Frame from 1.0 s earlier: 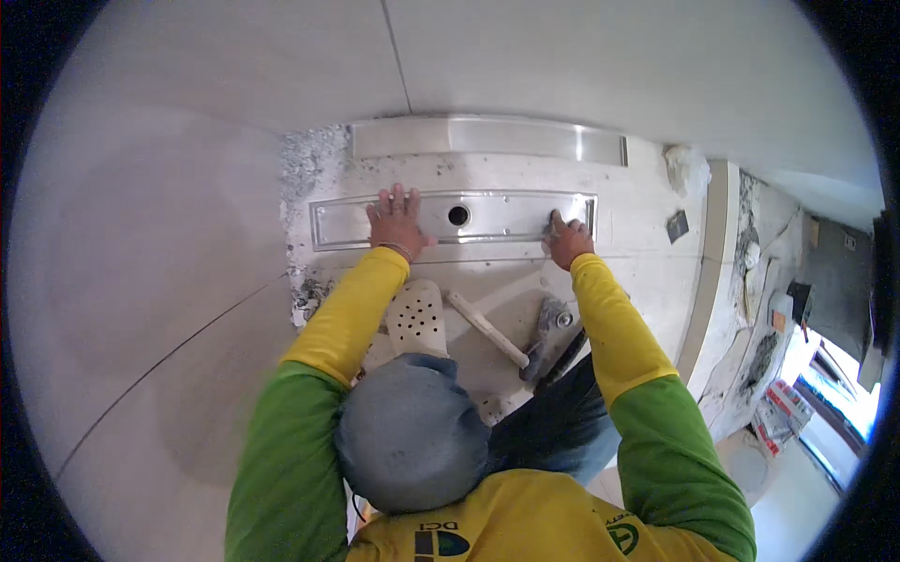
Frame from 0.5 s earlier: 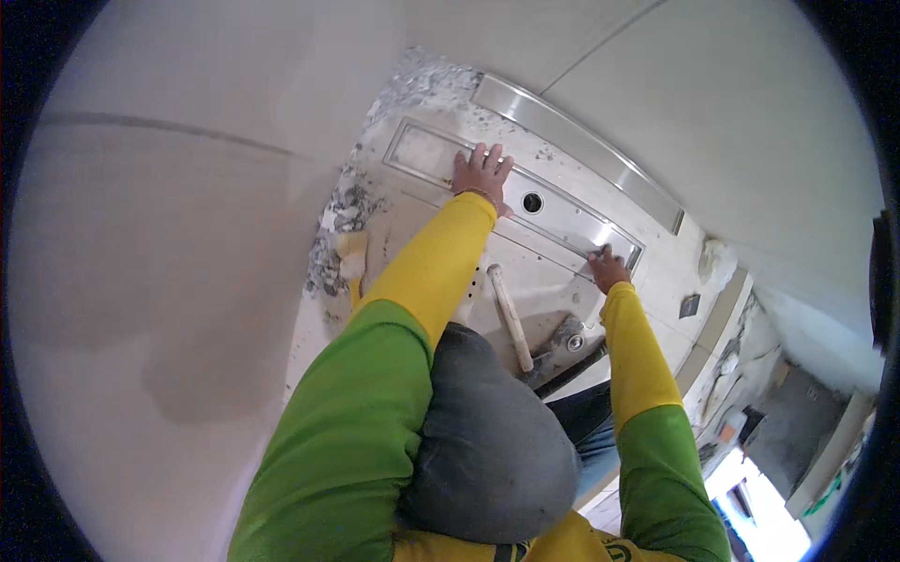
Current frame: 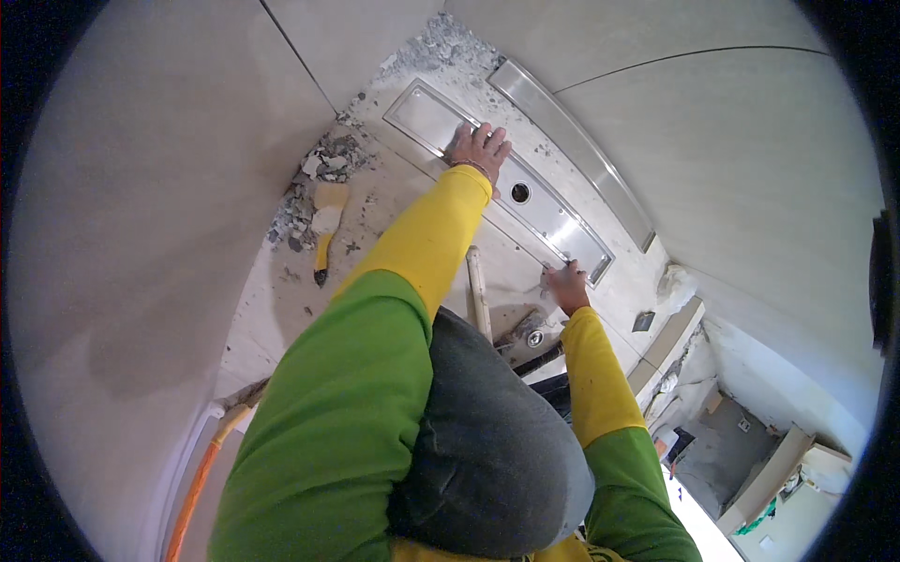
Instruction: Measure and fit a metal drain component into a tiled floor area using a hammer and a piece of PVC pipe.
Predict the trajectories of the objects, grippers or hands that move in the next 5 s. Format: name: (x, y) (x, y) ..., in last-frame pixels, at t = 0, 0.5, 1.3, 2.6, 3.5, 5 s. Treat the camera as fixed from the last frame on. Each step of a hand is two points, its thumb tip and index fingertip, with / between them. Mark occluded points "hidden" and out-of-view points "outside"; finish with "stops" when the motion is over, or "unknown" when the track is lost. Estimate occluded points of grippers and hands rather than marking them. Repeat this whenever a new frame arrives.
right hand: (546, 269)/(576, 255) (544, 272)/(569, 257) (546, 271)/(563, 258) (520, 225)/(556, 195) (523, 232)/(555, 202) (522, 220)/(559, 193)

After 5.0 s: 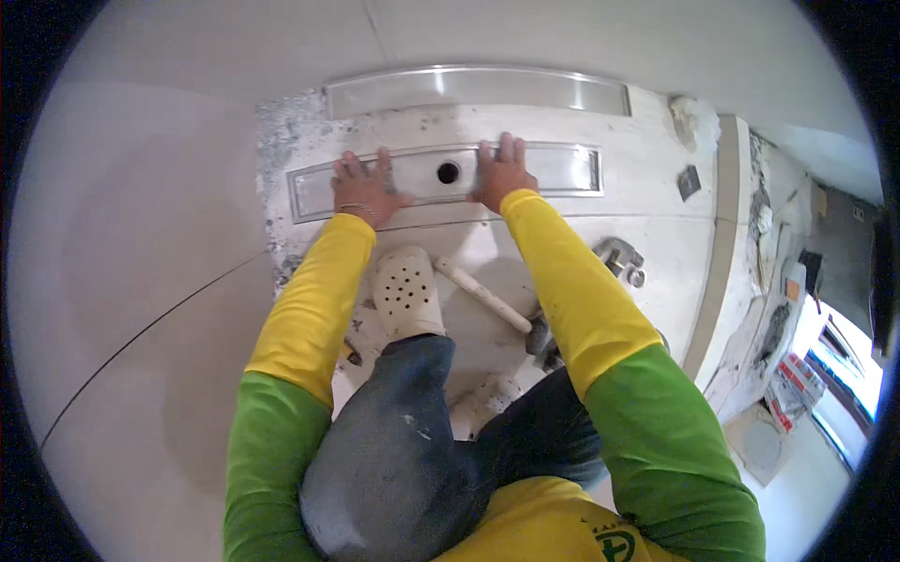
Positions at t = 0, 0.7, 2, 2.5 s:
claw hammer with black handle: (616, 261) (598, 304) (449, 134) (455, 134)
left hand: (403, 195)/(378, 145) (419, 184)/(401, 129) unknown
right hand: (469, 191)/(484, 136) (630, 256)/(644, 260) (387, 159)/(388, 126) (388, 163)/(389, 129)

